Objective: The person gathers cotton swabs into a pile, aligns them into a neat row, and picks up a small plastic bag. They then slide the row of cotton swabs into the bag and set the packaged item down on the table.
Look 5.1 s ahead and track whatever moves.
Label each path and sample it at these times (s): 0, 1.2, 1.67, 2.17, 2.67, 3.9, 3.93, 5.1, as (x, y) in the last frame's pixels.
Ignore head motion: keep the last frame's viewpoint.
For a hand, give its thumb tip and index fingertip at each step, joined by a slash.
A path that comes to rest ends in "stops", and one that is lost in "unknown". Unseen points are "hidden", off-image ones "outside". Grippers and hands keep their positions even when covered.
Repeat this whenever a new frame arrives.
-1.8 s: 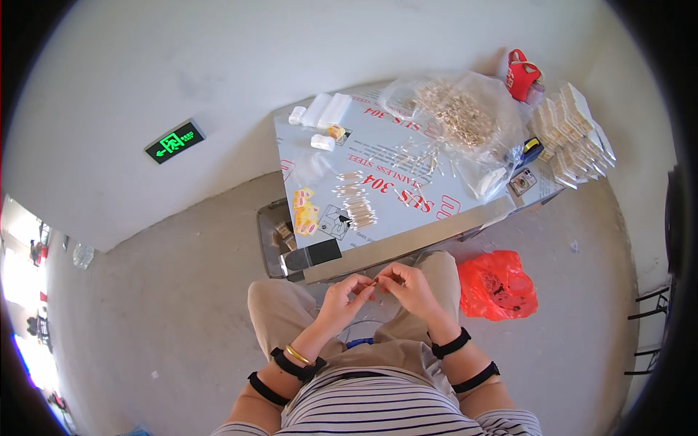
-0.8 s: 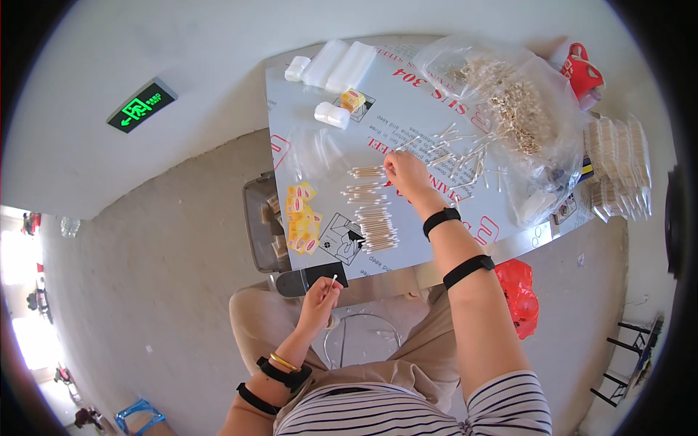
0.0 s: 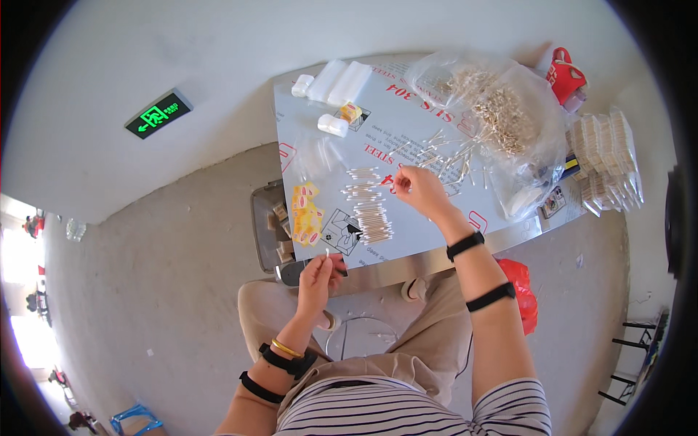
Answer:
single cotton swab: (327, 255) (458, 316) hidden hidden hidden hidden hidden hidden
left hand: (333, 261)/(344, 260) (386, 335)/(388, 322) (375, 326)/(374, 312) (365, 254)/(363, 241) (370, 247)/(370, 240) (375, 215)/(371, 198) (366, 208)/(361, 192) (371, 205)/(359, 180)
right hand: (398, 189)/(400, 187) (469, 316)/(470, 317) (520, 306)/(523, 302) (429, 241)/(444, 224) (421, 216)/(431, 204) (435, 212)/(439, 203) (431, 215)/(437, 203) (402, 199)/(418, 175)

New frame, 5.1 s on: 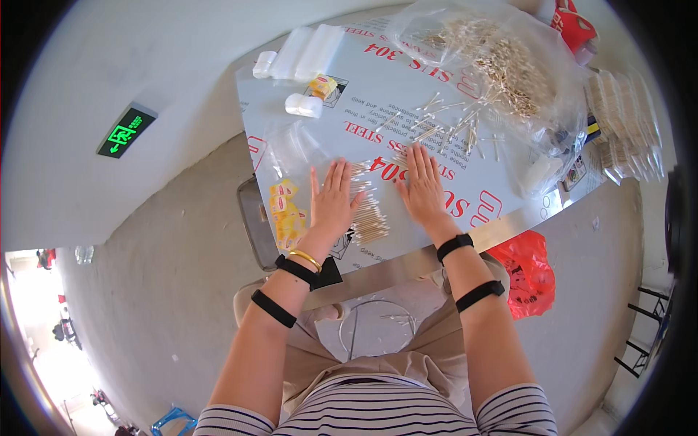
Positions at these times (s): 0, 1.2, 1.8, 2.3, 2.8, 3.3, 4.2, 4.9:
left hand: (363, 192)/(345, 164) (373, 179)/(354, 147) (339, 178)/(325, 157) (353, 177)/(332, 151) (339, 178)/(321, 154) (350, 170)/(334, 142) (362, 201)/(346, 167) (345, 182)/(325, 152)
right hand: (398, 181)/(416, 150) (388, 142)/(375, 131) (370, 149)/(359, 137) (364, 160)/(365, 155) (364, 152)/(364, 149) (355, 177)/(347, 149) (373, 187)/(370, 158) (375, 177)/(371, 148)

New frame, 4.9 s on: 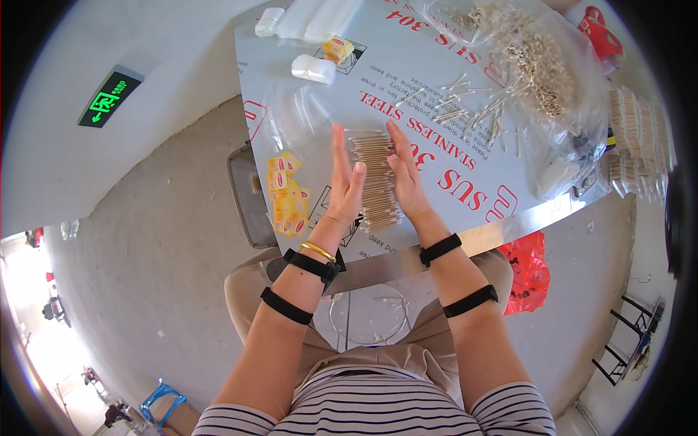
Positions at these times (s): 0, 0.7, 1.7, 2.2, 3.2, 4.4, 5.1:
row of cotton swabs: (375, 180) (374, 175) (373, 184) (381, 178) (390, 180) (419, 194) (419, 194)
left hand: (363, 162)/(337, 124) (360, 138)/(338, 106) (385, 224)/(370, 184) (399, 205)/(373, 163) (400, 222)/(379, 175) (424, 122)/(419, 116) (355, 119)/(353, 114)
right hand: (392, 157)/(390, 125) (383, 134)/(376, 105) (429, 204)/(437, 177) (424, 205)/(432, 177) (422, 204)/(429, 178) (415, 209)/(426, 179) (417, 208)/(427, 179)

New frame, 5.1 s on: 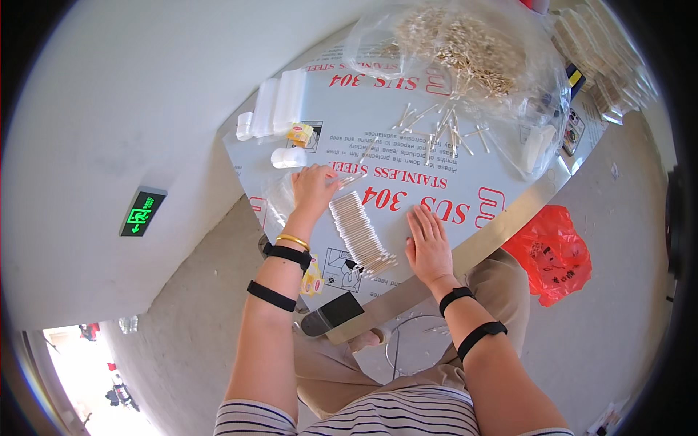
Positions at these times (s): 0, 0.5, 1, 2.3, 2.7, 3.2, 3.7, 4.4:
single cotton swab: hidden hidden hidden (365, 155) (365, 155) (365, 155) (362, 157) (350, 304)
left hand: (337, 185)/(334, 180) (362, 195)/(339, 166) (364, 192)/(337, 170) (318, 203)/(294, 177) (309, 213)/(282, 175) (335, 191)/(323, 163) (366, 160)/(359, 162) (344, 314)/(346, 307)

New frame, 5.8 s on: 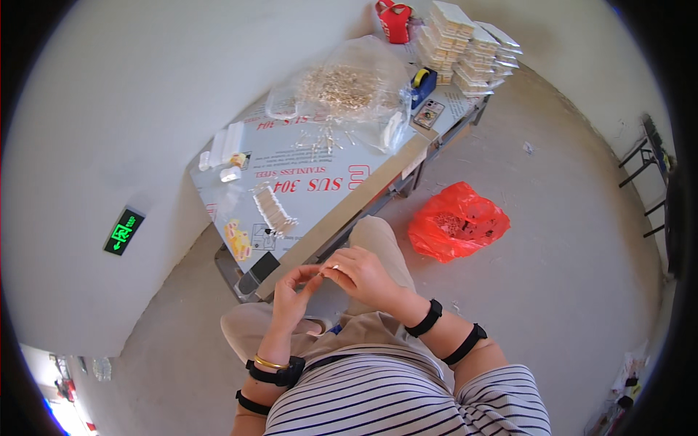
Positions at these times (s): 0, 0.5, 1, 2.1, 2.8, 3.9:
small bunch of cotton swabs: hidden hidden (303, 138) (296, 149) (265, 173) (262, 177)
left hand: (320, 278)/(317, 267) (321, 289)/(315, 272) (312, 271)/(306, 261) (273, 198)/(260, 186) (281, 191)/(263, 179) (279, 197)/(266, 184)
right hand: (328, 271)/(330, 269) (478, 211)/(484, 211) (374, 200)/(372, 199) (313, 148)/(312, 147) (281, 167)/(278, 166) (273, 179)/(273, 176)

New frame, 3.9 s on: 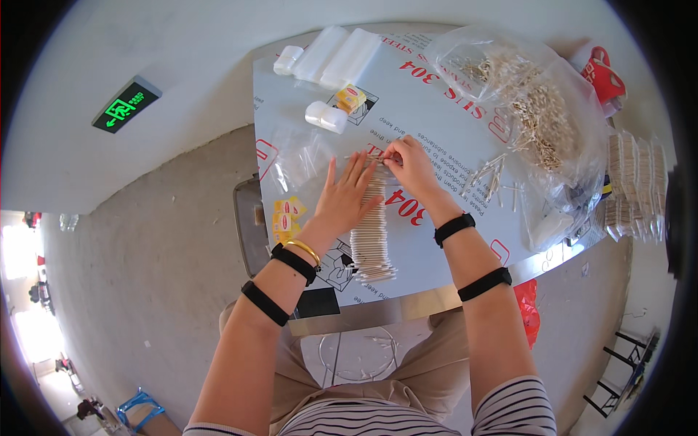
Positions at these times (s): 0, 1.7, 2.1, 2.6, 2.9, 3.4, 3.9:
left hand: (381, 198)/(370, 161) (373, 195)/(373, 166) (367, 183)/(360, 154) (327, 228)/(325, 208) (332, 319)/(334, 306) (337, 350)/(337, 339) (319, 347)/(318, 336)
right hand: (386, 161)/(388, 157) (409, 151)/(411, 132) (410, 150)/(411, 132) (408, 150)/(411, 131) (420, 164)/(422, 151) (383, 288)/(385, 271) (366, 306)/(364, 290)

